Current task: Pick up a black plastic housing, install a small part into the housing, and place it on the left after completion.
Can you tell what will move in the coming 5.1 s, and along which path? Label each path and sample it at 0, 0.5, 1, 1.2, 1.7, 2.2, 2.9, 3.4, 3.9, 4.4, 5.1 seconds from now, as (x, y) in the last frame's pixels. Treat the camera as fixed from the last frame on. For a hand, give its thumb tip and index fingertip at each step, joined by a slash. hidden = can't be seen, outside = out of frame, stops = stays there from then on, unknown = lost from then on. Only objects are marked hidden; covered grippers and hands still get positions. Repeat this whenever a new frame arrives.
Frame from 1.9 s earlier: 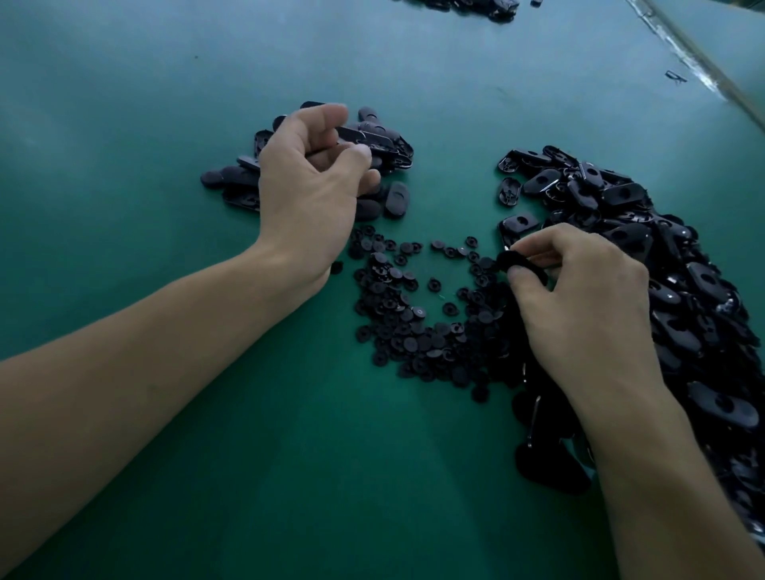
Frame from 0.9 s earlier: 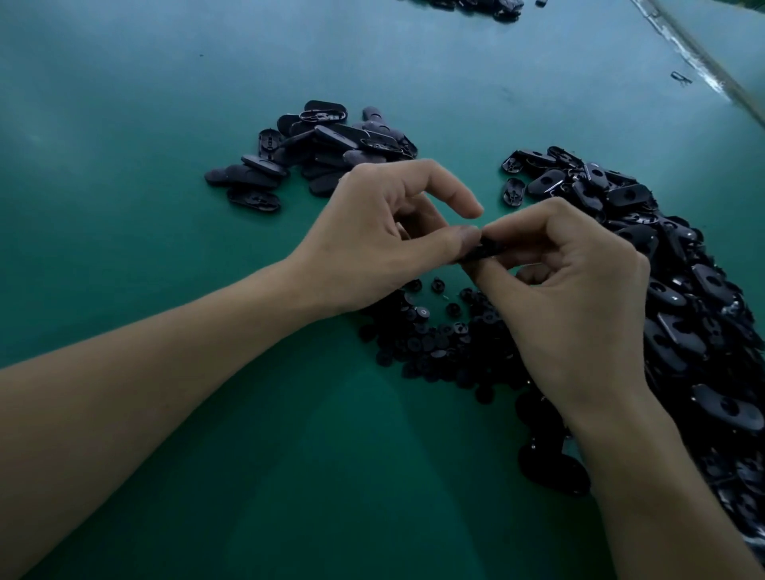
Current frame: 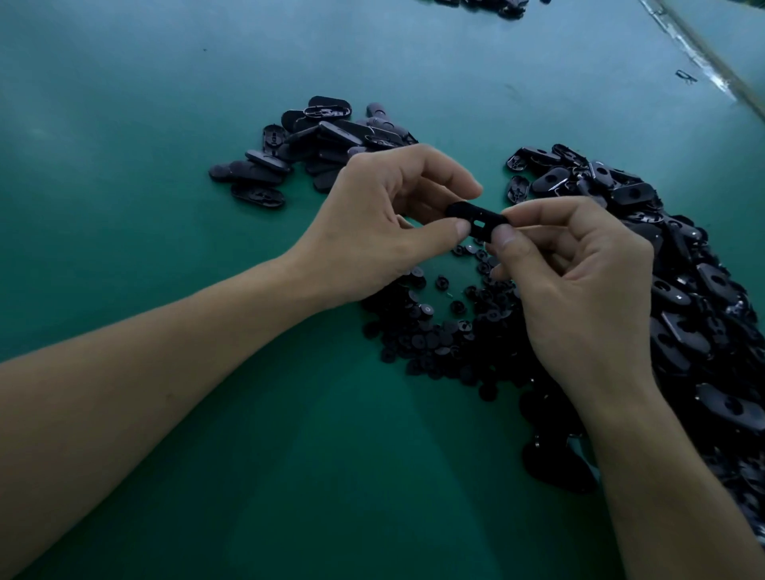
black oblong slotted plastic housing: (477, 220) (467, 217) (466, 220) (465, 220) (465, 219) (466, 220) (463, 211) (464, 217) (471, 226) stops
small round black plastic button: hidden hidden hidden hidden hidden (459, 281) (492, 236) (498, 224) (503, 222) (491, 230) (488, 229)
left hand: (462, 227)/(473, 196) (455, 207)/(467, 190) (454, 211)/(465, 195) (453, 211)/(461, 195) (454, 210)/(463, 193) (455, 212)/(463, 196) (448, 209)/(453, 193) (448, 216)/(458, 199) (455, 231)/(466, 206) stops
right hand: (501, 222)/(507, 219) (493, 255)/(492, 254) (461, 279)/(470, 262) (470, 272)/(474, 274) (484, 260)/(485, 256) (457, 283)/(464, 273) (489, 234)/(494, 231) (498, 218)/(500, 206) (503, 215)/(511, 202) (486, 227)/(492, 215) (484, 228)/(490, 219)

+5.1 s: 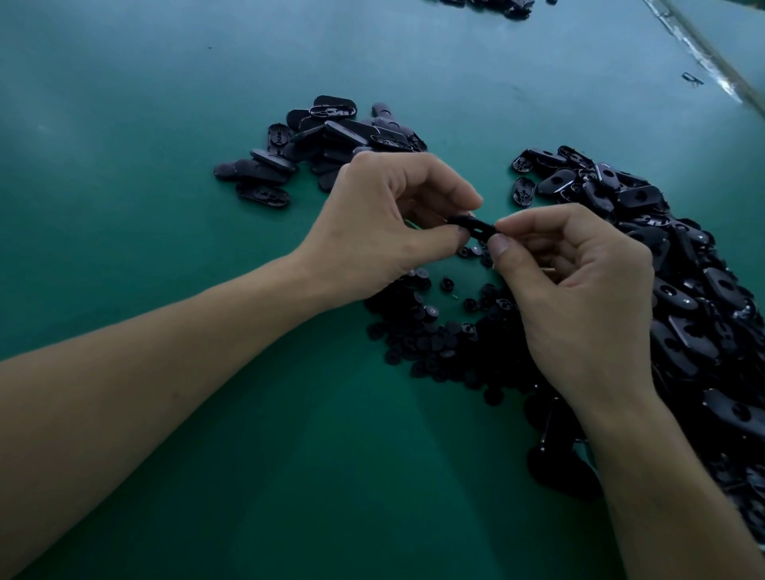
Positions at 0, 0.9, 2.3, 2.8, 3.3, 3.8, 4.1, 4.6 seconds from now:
black oblong slotted plastic housing: (475, 227) (473, 223) (454, 205) (442, 236) (453, 229) (457, 240) (459, 237) (466, 230)
small round black plastic button: (495, 232) (487, 235) (496, 234) (497, 235) (490, 239) (477, 247) (481, 246) (494, 233)
left hand: (459, 237)/(473, 207) (481, 240)/(475, 200) (455, 188)/(448, 183) (453, 217)/(455, 212) (458, 211)/(456, 203) (468, 203)/(463, 203) (465, 201)/(463, 199) (456, 193)/(463, 195)
right hand: (490, 231)/(497, 222) (487, 239)/(485, 224) (489, 230)/(495, 226) (492, 227)/(497, 225) (483, 236)/(491, 230) (471, 250)/(472, 242) (474, 247)/(481, 236) (495, 229)/(499, 222)

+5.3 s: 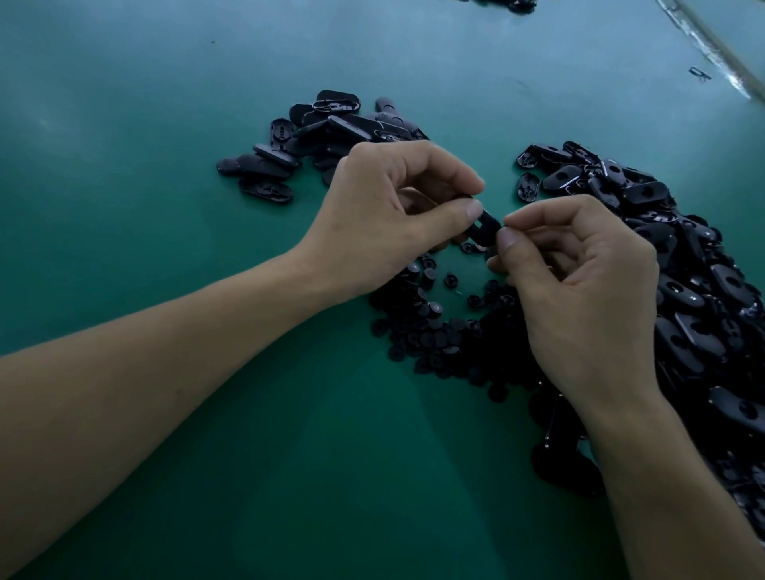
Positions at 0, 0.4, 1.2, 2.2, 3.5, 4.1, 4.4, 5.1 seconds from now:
black oblong slotted plastic housing: (479, 222) (467, 193) (462, 184) stops
black plastic housing with metal pin: hidden hidden hidden hidden hidden hidden (501, 257) (510, 242)
small round black plastic button: (503, 226) (480, 254) hidden hidden hidden hidden hidden hidden
left hand: (469, 205)/(473, 191) (455, 193)/(470, 161) (456, 190)/(473, 156) (464, 204)/(446, 186) stops
right hand: (502, 223)/(509, 219) (481, 261)/(474, 252) (575, 253)/(538, 220) (527, 257)/(516, 235) (538, 280)/(519, 245) (523, 266)/(515, 245) (515, 264)/(511, 244) (519, 248)/(518, 244)

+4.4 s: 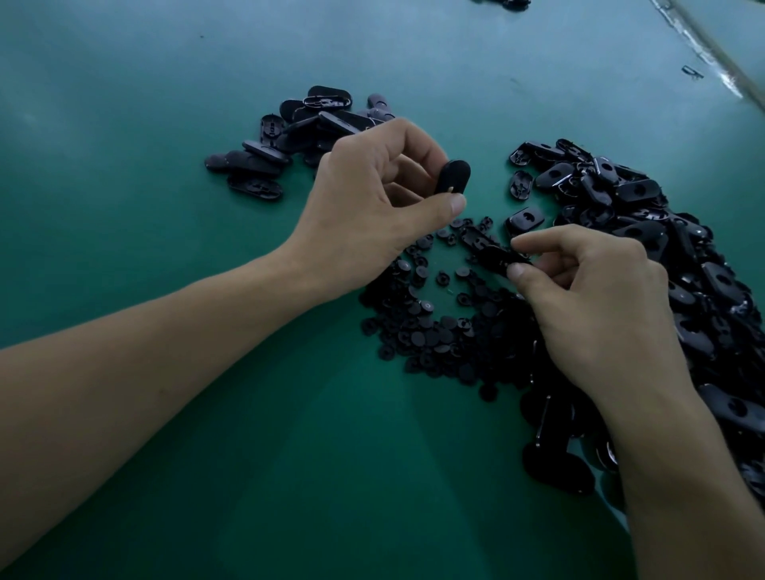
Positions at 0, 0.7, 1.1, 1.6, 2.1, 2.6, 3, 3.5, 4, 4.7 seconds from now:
black plastic housing with metal pin: (493, 255) (502, 240) (499, 236) (498, 241) (473, 243) stops
black oval plastic housing: hidden hidden hidden hidden (494, 272) (498, 271) (505, 274) (501, 270) (510, 266) (579, 218)
left hand: (457, 204)/(442, 183) (458, 205)/(441, 182) (456, 205)/(451, 168) (456, 205)/(454, 160) (458, 209)/(456, 164) (458, 209)/(456, 164) (457, 210)/(455, 166) (458, 209)/(455, 164) (461, 215)/(457, 165) (459, 231)/(467, 158)
right hand: (507, 263)/(504, 242) (511, 246)/(510, 242) (509, 243)/(505, 221) (512, 245)/(502, 232) (510, 250)/(493, 240) (471, 274)/(488, 239) (465, 276)/(492, 249) (471, 271)/(495, 235) (471, 278)/(491, 232) (550, 192)/(524, 179)

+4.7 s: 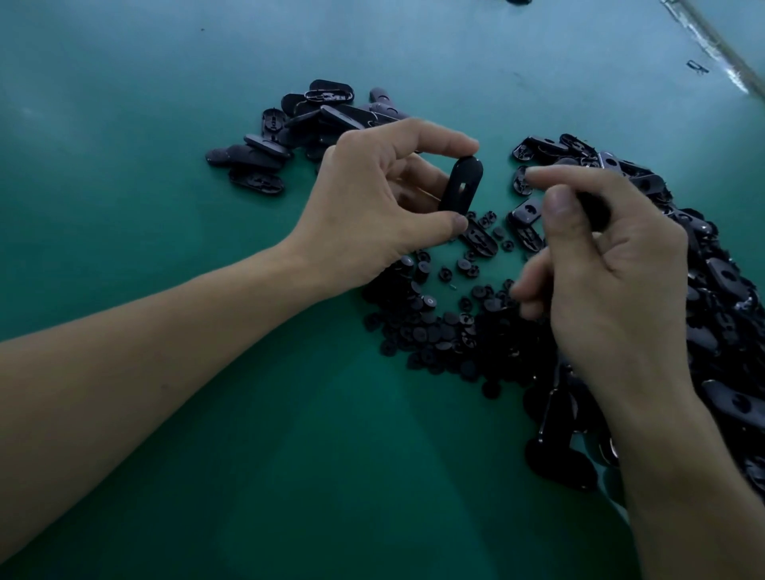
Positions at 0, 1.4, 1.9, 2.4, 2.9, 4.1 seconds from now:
black oblong slotted plastic housing: (461, 187) (463, 183) (463, 183) (406, 103) (392, 102) (399, 109)
black oval plastic housing: (586, 213) (526, 252) (517, 258) (521, 256) (497, 267) hidden
left hand: (463, 226)/(472, 152) (473, 215)/(479, 139) (471, 212)/(475, 141) (400, 123)/(403, 57) (381, 112)/(397, 57) (390, 119)/(408, 66)
right hand: (556, 187)/(529, 173) (508, 235)/(503, 210) (509, 240)/(503, 207) (514, 243)/(507, 205) (488, 254)/(487, 226) (468, 274)/(480, 283)

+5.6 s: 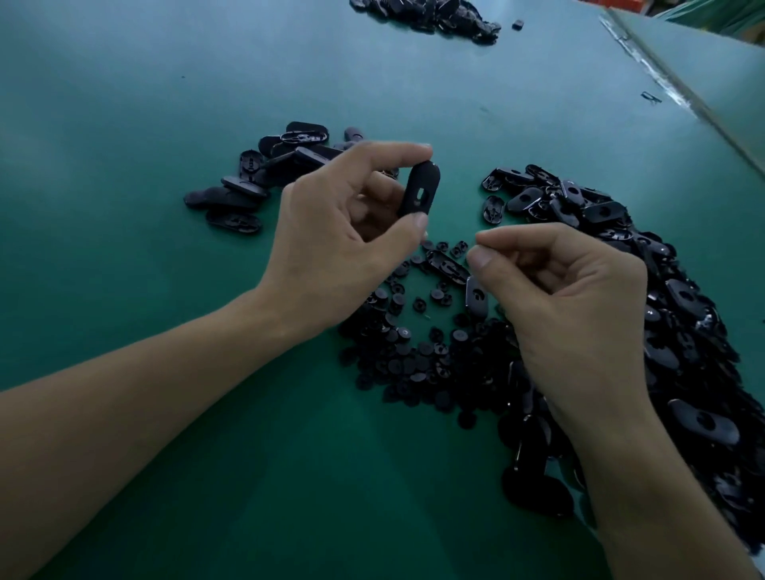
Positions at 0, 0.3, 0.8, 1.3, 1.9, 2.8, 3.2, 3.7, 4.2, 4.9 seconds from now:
black oblong slotted plastic housing: (420, 193) (445, 225) (453, 246) (451, 253) (446, 238) (452, 250) (452, 255) (453, 258) (448, 246) (365, 154)
small round black plastic button: (475, 245) (465, 245) (460, 251) (456, 257) (450, 252) hidden hidden hidden hidden hidden
left hand: (421, 215)/(429, 148) (435, 244)/(462, 173) (439, 259)/(466, 211) (431, 261)/(462, 220) (442, 245)/(454, 209) (445, 267)/(449, 230) (443, 273)/(450, 241) (444, 275)/(450, 247) (434, 253)/(437, 233) (357, 155)/(364, 128)
right hand: (469, 248)/(477, 239) (464, 246)/(472, 231) (458, 254)/(462, 243) (455, 255)/(460, 251) (460, 254)/(451, 225) (463, 259)/(464, 250) (458, 263)/(462, 257) (458, 263)/(463, 261) (501, 238)/(490, 223) (455, 294)/(473, 258)

